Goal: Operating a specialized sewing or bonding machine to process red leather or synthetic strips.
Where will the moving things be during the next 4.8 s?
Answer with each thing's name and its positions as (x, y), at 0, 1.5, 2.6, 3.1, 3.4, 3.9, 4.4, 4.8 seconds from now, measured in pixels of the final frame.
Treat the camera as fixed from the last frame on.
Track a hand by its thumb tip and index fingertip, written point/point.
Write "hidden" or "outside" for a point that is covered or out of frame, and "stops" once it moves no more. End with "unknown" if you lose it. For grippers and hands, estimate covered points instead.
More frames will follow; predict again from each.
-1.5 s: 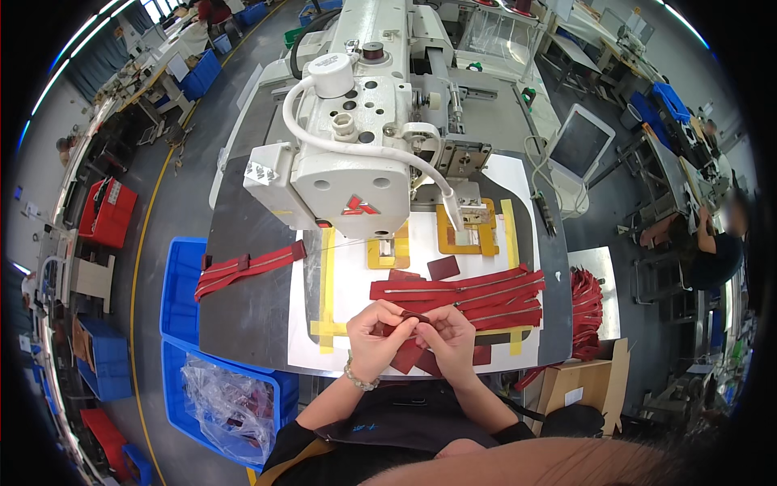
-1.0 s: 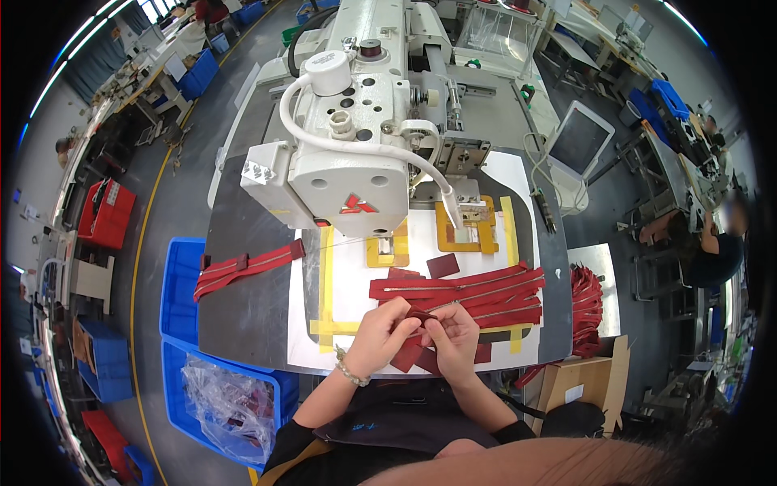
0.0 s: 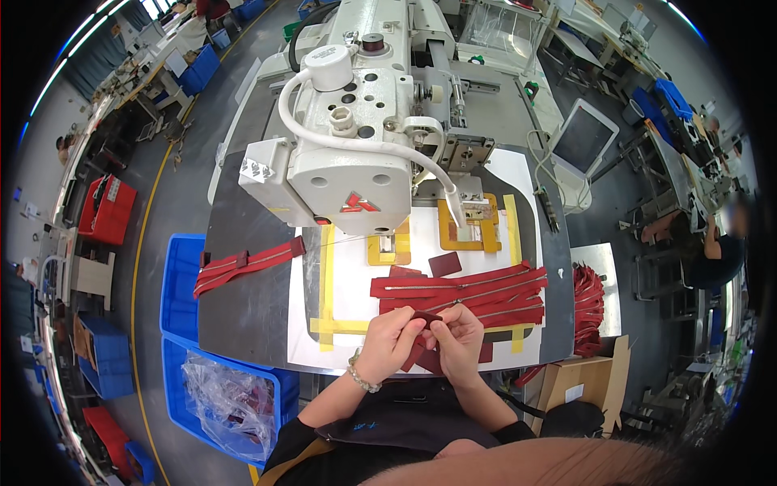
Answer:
small dark red leather patch: (426, 318) (411, 313) (415, 317) (408, 320) (397, 279) (388, 246) stops
left hand: (422, 320)/(414, 329) (410, 317)/(400, 323) (411, 317)/(400, 326) (402, 319)/(389, 324) (390, 291)/(381, 300) (378, 269)/(376, 258) (377, 271)/(384, 252) (371, 271)/(384, 253)
right hand: (432, 321)/(437, 323) (415, 326)/(422, 326) unknown

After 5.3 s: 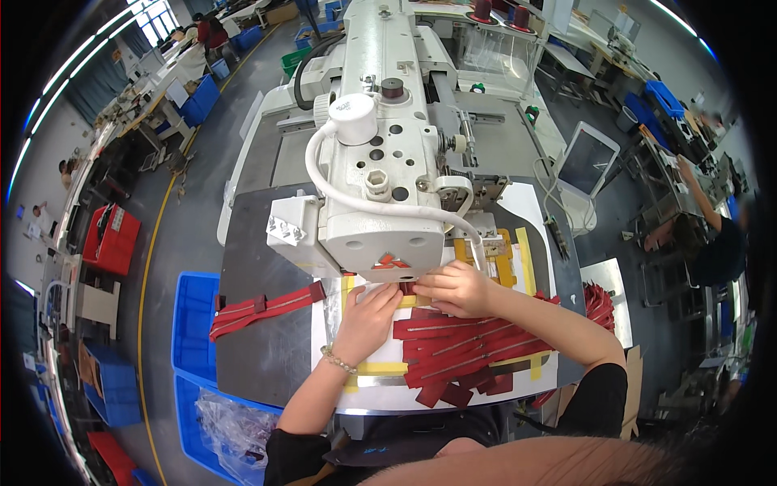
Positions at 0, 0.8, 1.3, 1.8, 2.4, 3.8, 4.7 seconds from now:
red zipper strip: (464, 323) (464, 323) (464, 323) (474, 321) (478, 314) (473, 278) (517, 259)
left hand: (388, 310)/(400, 294) (379, 309)/(392, 294) (403, 323)/(407, 309) (423, 344)/(425, 324) (419, 330)/(418, 326) (436, 337)/(425, 294) (439, 356)/(444, 340)
right hand: (434, 302)/(424, 289) (435, 303)/(417, 296) (462, 301)/(450, 289) (521, 318)/(519, 305) (528, 310)/(534, 305) (528, 284)/(528, 276) (445, 270)/(438, 254)

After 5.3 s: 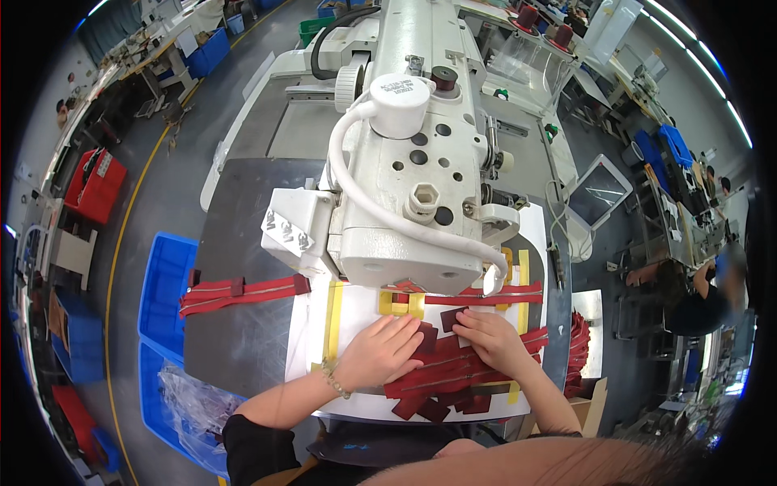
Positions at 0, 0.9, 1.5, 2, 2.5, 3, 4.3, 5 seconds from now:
left hand: (416, 363)/(418, 336) (416, 369)/(415, 333) (416, 369)/(415, 336) (415, 371)/(411, 346) (416, 370)/(420, 341) (415, 375)/(420, 345) (409, 381)/(416, 351) (416, 365)/(414, 334)
right hand: (472, 340)/(457, 329) (454, 318)/(438, 306) (445, 322)/(435, 306) (448, 324)/(435, 310) (446, 324)/(430, 306) (444, 324)/(427, 301) (446, 330)/(435, 307) (445, 322)/(433, 300)

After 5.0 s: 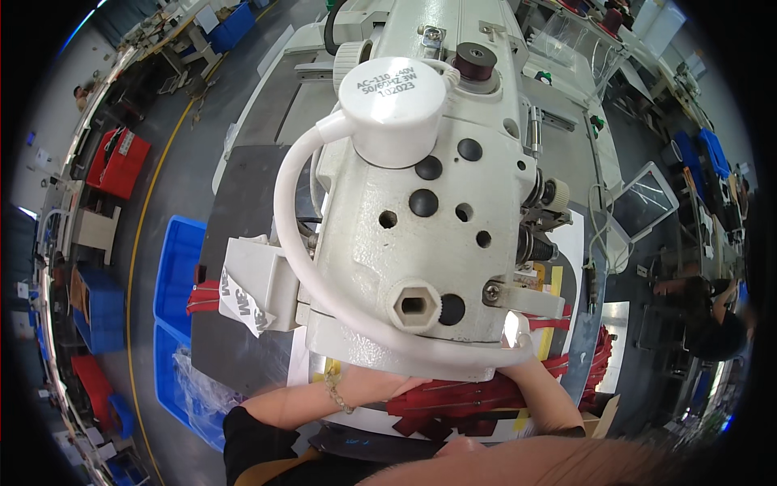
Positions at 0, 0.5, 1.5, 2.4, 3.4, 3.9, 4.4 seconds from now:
left hand: (426, 379)/(428, 346) (428, 367)/(430, 343) (396, 329)/(412, 314) (396, 324)/(418, 309) (398, 326)/(403, 308) (403, 326)/(409, 304) (402, 323)/(401, 295)
right hand: (462, 339)/(452, 313) (449, 339)/(445, 327) (450, 334)/(441, 323) (433, 340)/(430, 315) (424, 331)/(426, 318) stops

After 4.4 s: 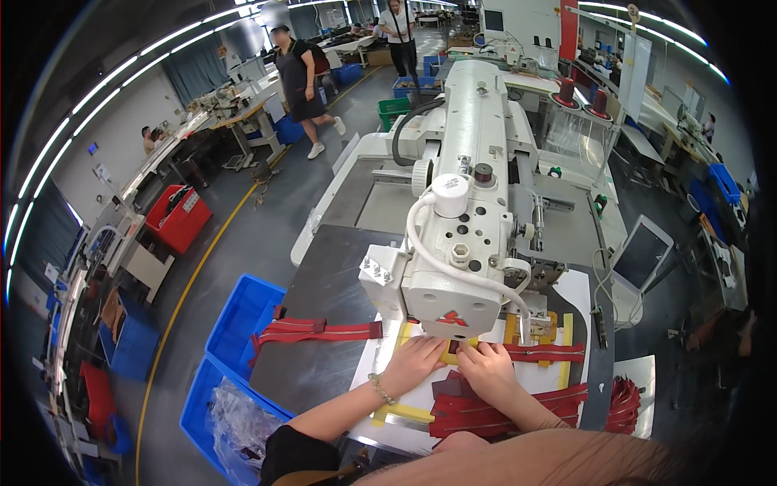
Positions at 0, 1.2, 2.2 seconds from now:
left hand: (444, 366)/(444, 342) (439, 364)/(447, 345) (428, 353)/(432, 334)

